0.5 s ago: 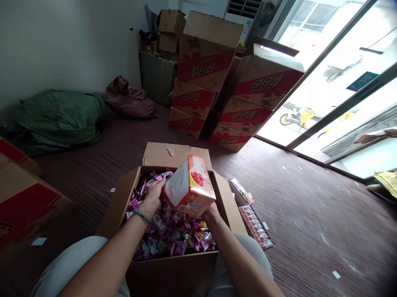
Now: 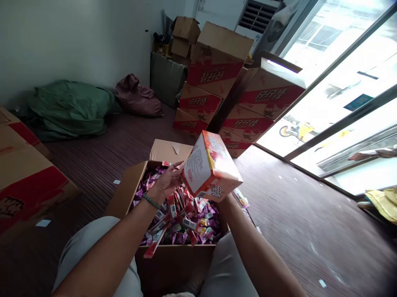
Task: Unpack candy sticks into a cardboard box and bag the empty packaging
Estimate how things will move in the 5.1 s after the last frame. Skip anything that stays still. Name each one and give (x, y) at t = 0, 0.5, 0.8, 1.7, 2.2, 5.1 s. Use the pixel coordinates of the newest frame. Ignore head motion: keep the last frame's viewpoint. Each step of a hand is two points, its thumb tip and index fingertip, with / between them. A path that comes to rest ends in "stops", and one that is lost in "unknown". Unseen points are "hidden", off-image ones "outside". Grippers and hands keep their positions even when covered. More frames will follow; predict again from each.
orange-red candy box with clear plastic tray: (211, 167) (179, 173) (169, 182) (145, 159) hidden hidden
left hand: (185, 170)/(183, 163) (158, 151)/(172, 158) (167, 170)/(164, 160) (140, 148)/(131, 142) unknown

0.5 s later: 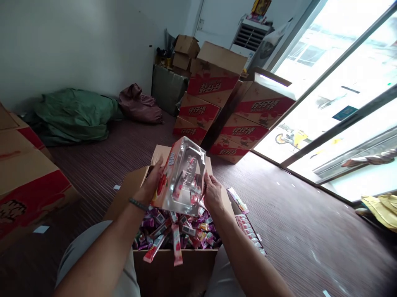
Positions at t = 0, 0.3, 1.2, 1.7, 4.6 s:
orange-red candy box with clear plastic tray: (182, 177) (172, 185) (151, 163) hidden hidden
left hand: (163, 155)/(176, 162) (172, 173)/(168, 164) (147, 153)/(138, 147) unknown
right hand: (204, 173)/(202, 179) (193, 180)/(189, 184) (182, 203)/(181, 190) (156, 229)/(156, 211) outside

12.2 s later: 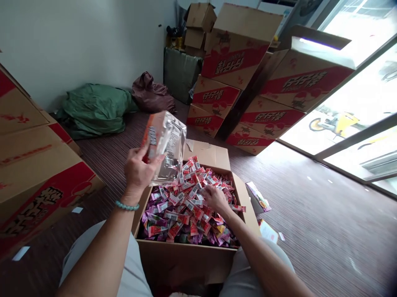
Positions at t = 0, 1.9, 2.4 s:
orange-red candy box with clear plastic tray: (164, 148) (218, 176) outside
right hand: (195, 189)/(200, 192) (229, 185)/(238, 169) outside

